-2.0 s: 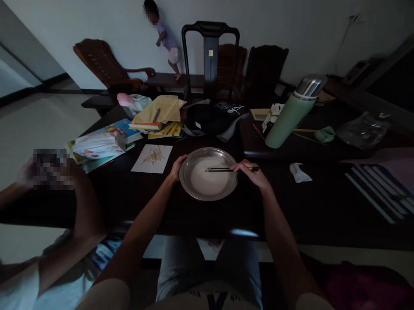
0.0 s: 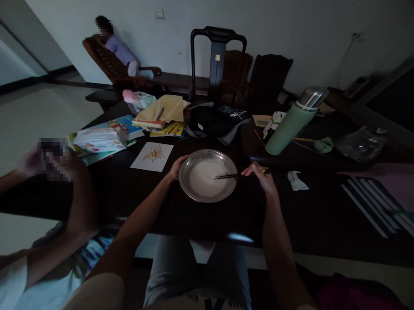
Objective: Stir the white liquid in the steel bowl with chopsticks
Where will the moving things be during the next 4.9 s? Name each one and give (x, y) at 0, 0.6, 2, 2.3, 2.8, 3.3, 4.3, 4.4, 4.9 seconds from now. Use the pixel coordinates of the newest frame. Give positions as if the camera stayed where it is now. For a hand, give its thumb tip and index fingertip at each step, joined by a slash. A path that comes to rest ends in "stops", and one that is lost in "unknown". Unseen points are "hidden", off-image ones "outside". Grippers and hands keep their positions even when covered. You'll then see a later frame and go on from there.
pair of dark chopsticks: (241, 175) (230, 175) (227, 173) (232, 177) (230, 175) (235, 171) (232, 179) (229, 175) (238, 172)
right hand: (250, 166)/(243, 176) (238, 170)/(234, 180) (234, 171)/(230, 178) (239, 170)/(235, 179) (239, 171)/(234, 179) (245, 166)/(239, 174) (241, 169)/(238, 179) (238, 171)/(234, 178) (248, 164)/(242, 174)

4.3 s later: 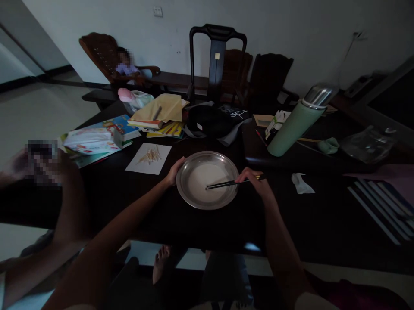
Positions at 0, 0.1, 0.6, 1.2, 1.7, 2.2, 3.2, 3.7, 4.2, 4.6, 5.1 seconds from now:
pair of dark chopsticks: (235, 183) (231, 178) (242, 176) (233, 182) (231, 176) (240, 176) (231, 180) (233, 175) (238, 177) (239, 177) (238, 181)
right hand: (245, 172)/(241, 183) (241, 174)/(237, 182) (252, 167)/(246, 178) (244, 173)/(238, 184) (239, 174)/(235, 181) (249, 168)/(242, 179) (241, 173)/(236, 182) (241, 172)/(236, 179) (247, 169)/(241, 180) stops

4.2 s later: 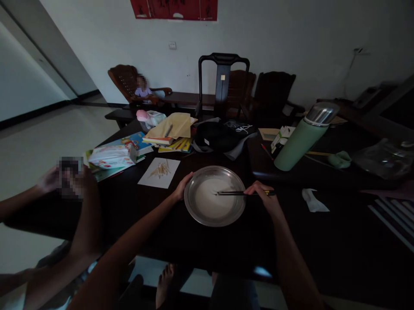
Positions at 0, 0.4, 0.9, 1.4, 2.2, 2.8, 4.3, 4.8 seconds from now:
pair of dark chopsticks: (245, 193) (246, 193) (246, 197) (238, 198) (237, 197) (248, 195) (250, 193) (244, 197)

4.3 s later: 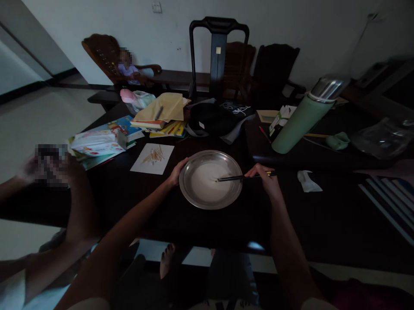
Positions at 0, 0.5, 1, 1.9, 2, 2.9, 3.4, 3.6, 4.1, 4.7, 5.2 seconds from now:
pair of dark chopsticks: (245, 177) (240, 180) (234, 178) (237, 175) (244, 174) (238, 173) (240, 173) (242, 180) (241, 181) (232, 181) (232, 179)
right hand: (254, 166)/(248, 177) (250, 167)/(245, 180) (244, 171)/(240, 179) (245, 169)/(240, 177) (254, 164)/(248, 175) (246, 168)/(241, 177) (249, 166)/(243, 175) (253, 167)/(247, 179) (251, 167)/(247, 179) (241, 172)/(237, 181) (241, 172)/(237, 181)

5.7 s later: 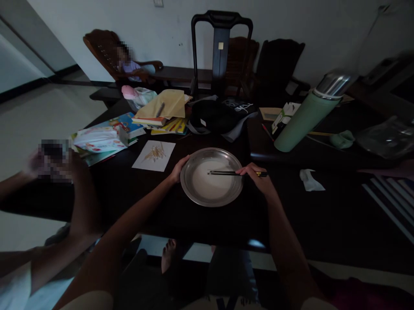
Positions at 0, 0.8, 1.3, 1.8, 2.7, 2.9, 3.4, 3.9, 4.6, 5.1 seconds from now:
pair of dark chopsticks: (237, 173) (236, 180) (235, 178) (237, 174) (236, 174) (245, 177) (241, 179) (236, 179) (247, 176) (242, 179)
right hand: (247, 168)/(242, 176) (246, 170)/(242, 180) (244, 170)/(240, 179) (247, 168)/(242, 176) (245, 169)/(240, 176) (254, 165)/(249, 178) (251, 167)/(246, 179) (245, 170)/(241, 179) (256, 164)/(251, 176) (252, 166)/(248, 178)

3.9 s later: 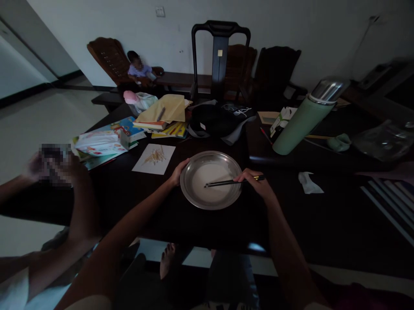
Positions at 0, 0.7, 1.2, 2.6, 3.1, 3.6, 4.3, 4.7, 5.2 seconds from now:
pair of dark chopsticks: (235, 182) (246, 179) (241, 182) (238, 176) (244, 177) (243, 180) (244, 174) (244, 175) (244, 179)
right hand: (244, 173)/(240, 182) (255, 167)/(250, 179) (250, 169)/(247, 181) (247, 170)/(242, 179) (253, 167)/(248, 178) stops

